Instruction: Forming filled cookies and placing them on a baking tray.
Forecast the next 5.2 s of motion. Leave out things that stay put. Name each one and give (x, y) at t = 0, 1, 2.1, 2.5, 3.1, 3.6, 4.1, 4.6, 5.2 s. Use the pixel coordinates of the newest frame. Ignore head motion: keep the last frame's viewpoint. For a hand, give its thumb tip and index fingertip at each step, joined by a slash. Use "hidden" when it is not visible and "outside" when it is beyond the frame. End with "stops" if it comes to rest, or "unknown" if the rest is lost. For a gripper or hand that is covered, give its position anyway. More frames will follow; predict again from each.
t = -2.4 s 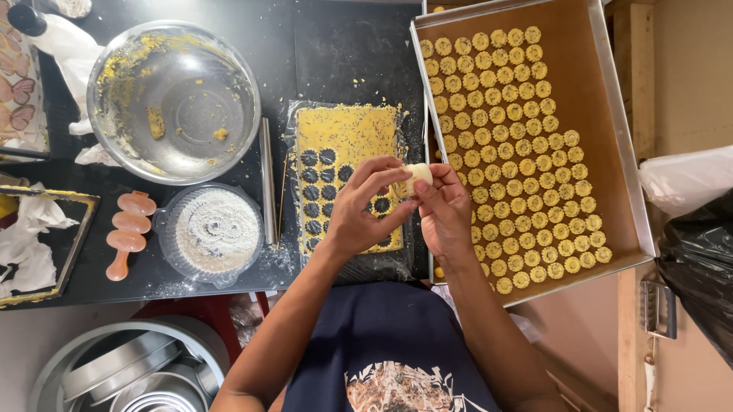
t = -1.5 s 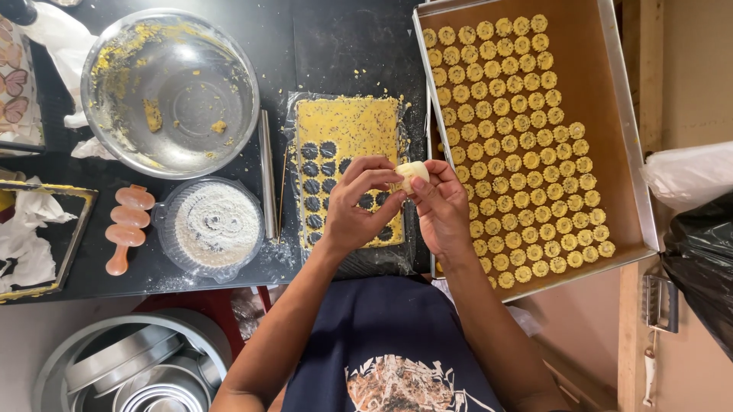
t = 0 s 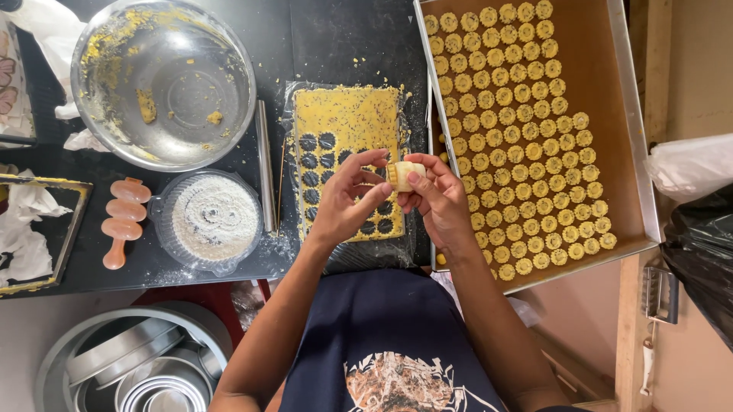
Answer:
cream plastic cookie cutter: (409, 175) (404, 180) (402, 184) (402, 186) (403, 185) (458, 196) (525, 243) (575, 279) (579, 270)
round yellow sprinkled cookie: (392, 175) (388, 180) (385, 183) (385, 185) (379, 186) (397, 191) (493, 158) (557, 107) (549, 101)
left hand: (387, 184)/(385, 154) (389, 196)/(387, 168) (386, 196)/(383, 169) (388, 200)/(384, 171) (378, 198)/(377, 170) (399, 193)/(404, 178) (493, 163)/(499, 157) (554, 104)/(566, 103) (560, 86)/(556, 86)
right hand: (412, 174)/(407, 159) (414, 173)/(403, 168) (412, 178)/(402, 180) (413, 177)/(402, 183) (416, 174)/(407, 176) (479, 187)/(462, 191) (544, 239)/(524, 238) (597, 281)/(572, 278) (601, 273)/(576, 268)

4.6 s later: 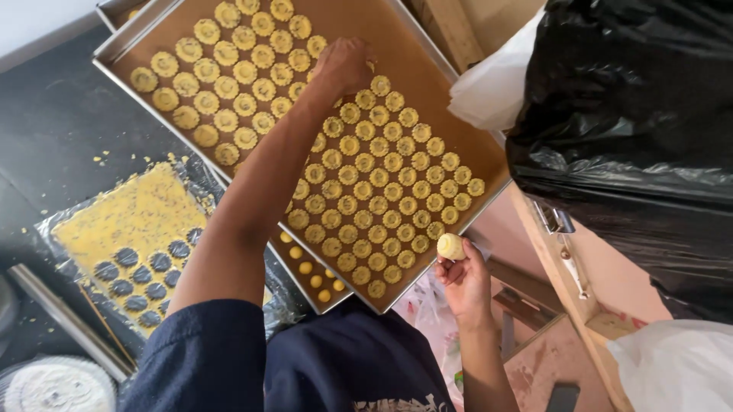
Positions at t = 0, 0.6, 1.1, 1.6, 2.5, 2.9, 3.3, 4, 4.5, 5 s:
cream plastic cookie cutter: (451, 246) (451, 236) (445, 233) (439, 230) (298, 222) (144, 322) (101, 385) (157, 286) (201, 227) (201, 228)
round yellow sprinkled cookie: (369, 68) (363, 61) (367, 67) (368, 68) (387, 81) stops
left hand: (362, 69)/(374, 61) (361, 42)/(360, 43) (361, 42)/(352, 49) (361, 50)/(364, 53) (247, 278)/(248, 264) (177, 360)/(175, 349) outside/(154, 405) (140, 403)/(134, 391) (141, 395)/(134, 384) (140, 390)/(135, 378)
right hand: (470, 240)/(449, 245) (470, 230)/(449, 235) (463, 226)/(442, 231) (458, 223)/(436, 230) (309, 221)/(299, 210) (148, 327)/(138, 303) (119, 390)/(86, 389) (156, 298)/(150, 272) (209, 238)/(190, 220) (213, 238)/(193, 214)

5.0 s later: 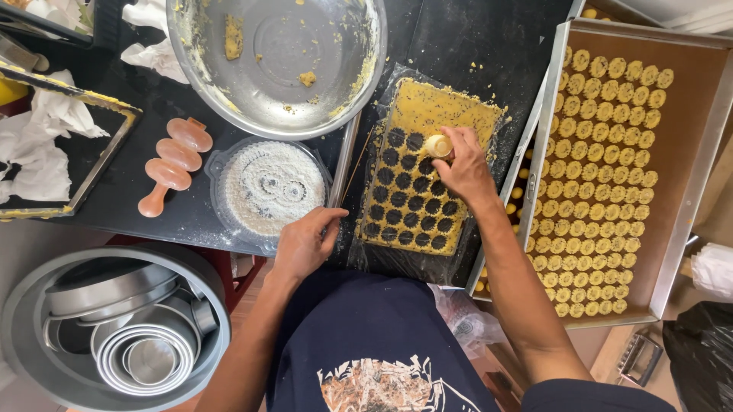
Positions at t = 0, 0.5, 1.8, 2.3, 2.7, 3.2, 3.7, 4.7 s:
cream plastic cookie cutter: (438, 145) (438, 148) (436, 143) (436, 143) (434, 142) (432, 150) (470, 139) (541, 208)
round yellow sprinkled cookie: hidden hidden hidden hidden hidden hidden (463, 140) (542, 218)
left hand: (337, 224)/(343, 212) (340, 222)/(346, 211) (434, 154)/(423, 142) (438, 139)/(428, 137) (436, 139)/(427, 139) (425, 142)/(419, 140) (427, 204)/(411, 181) (563, 243)/(574, 202)
right hand: (437, 160)/(444, 132) (433, 156)/(442, 141) (431, 147)/(437, 134) (438, 140)/(436, 136) (434, 142)/(434, 141) (431, 149)/(434, 137) (486, 143)/(471, 128) (560, 215)/(556, 207)

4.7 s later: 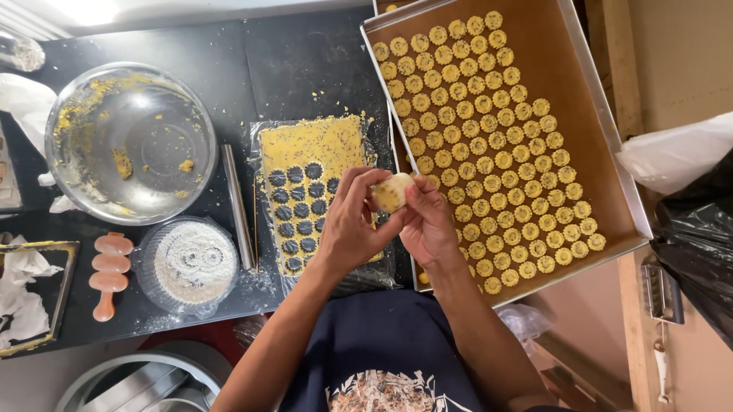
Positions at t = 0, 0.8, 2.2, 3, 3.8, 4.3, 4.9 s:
cream plastic cookie cutter: (396, 189) (395, 189) (388, 189) (386, 188) (433, 193) (511, 247) (525, 259)
round yellow sprinkled cookie: (386, 198) (380, 197) (373, 197) (369, 200) (364, 190) (493, 106) (524, 89)
left hand: (402, 212)/(385, 174) (390, 216)/(381, 189) (376, 209)/(371, 201) (381, 214)/(367, 186) (363, 189)/(369, 174) (487, 116)/(495, 100) (513, 92)/(527, 70)
right hand: (414, 188)/(411, 182) (401, 196)/(405, 190) (393, 197)/(398, 196) (394, 194)/(398, 192) (449, 191)/(448, 188) (530, 250)/(527, 250) (544, 267)/(542, 266)

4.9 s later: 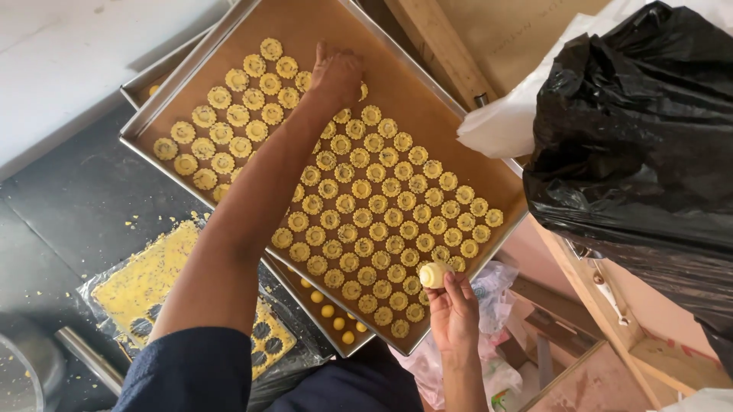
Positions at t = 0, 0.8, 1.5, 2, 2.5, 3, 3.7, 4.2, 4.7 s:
cream plastic cookie cutter: (433, 275) (433, 274) (424, 275) (331, 271) (210, 277) (209, 280) (209, 283) (215, 281) (217, 281)
round yellow sprinkled cookie: (361, 90) (364, 99) (370, 113) stops
left hand: (354, 97)/(356, 68) (358, 82)/(350, 85) (331, 87)/(336, 73) (123, 305)/(120, 296) outside outside outside stops
right hand: (452, 276)/(452, 273) (451, 275)/(450, 271) (442, 272)/(435, 266) (345, 258)/(321, 260) (207, 281)/(204, 258) (218, 290)/(195, 275) (224, 289)/(195, 275) (229, 285)/(203, 278) (235, 286)/(206, 281)

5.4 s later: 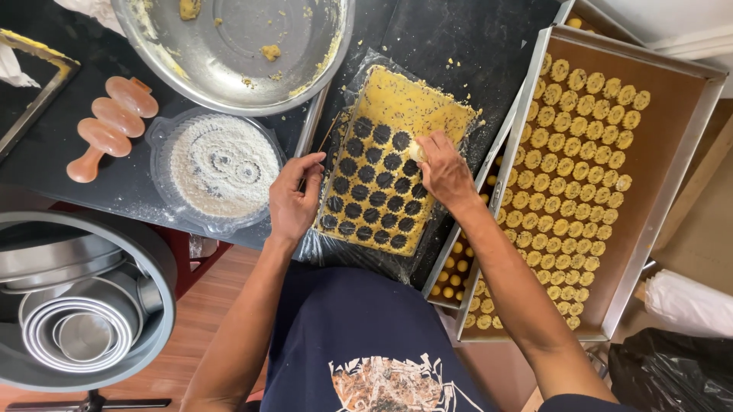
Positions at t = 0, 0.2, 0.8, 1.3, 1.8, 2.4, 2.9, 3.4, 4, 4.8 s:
cream plastic cookie cutter: (418, 150) (418, 151) (416, 148) (416, 142) (413, 139) (476, 173) (493, 201) (497, 205) stops
round yellow sprinkled cookie: hidden hidden hidden hidden hidden (470, 174) (489, 206) (493, 211) (490, 213) (485, 213)
left hand: (318, 168)/(322, 155) (326, 168)/(329, 155) (426, 148)/(412, 144) (416, 139)/(409, 127) (419, 137)/(403, 129) (458, 209)/(447, 158) (495, 225)/(497, 189) (499, 234)/(511, 192) (502, 246)/(518, 207) (492, 237)/(503, 217)
right hand: (424, 162)/(419, 138) (424, 160)/(419, 137) (427, 154)/(418, 141) (426, 149)/(421, 136) (421, 155)/(421, 135) (500, 177)/(477, 153) (511, 208)/(492, 188) (510, 213)/(514, 207) (501, 216)/(504, 206) (493, 219)/(500, 208)

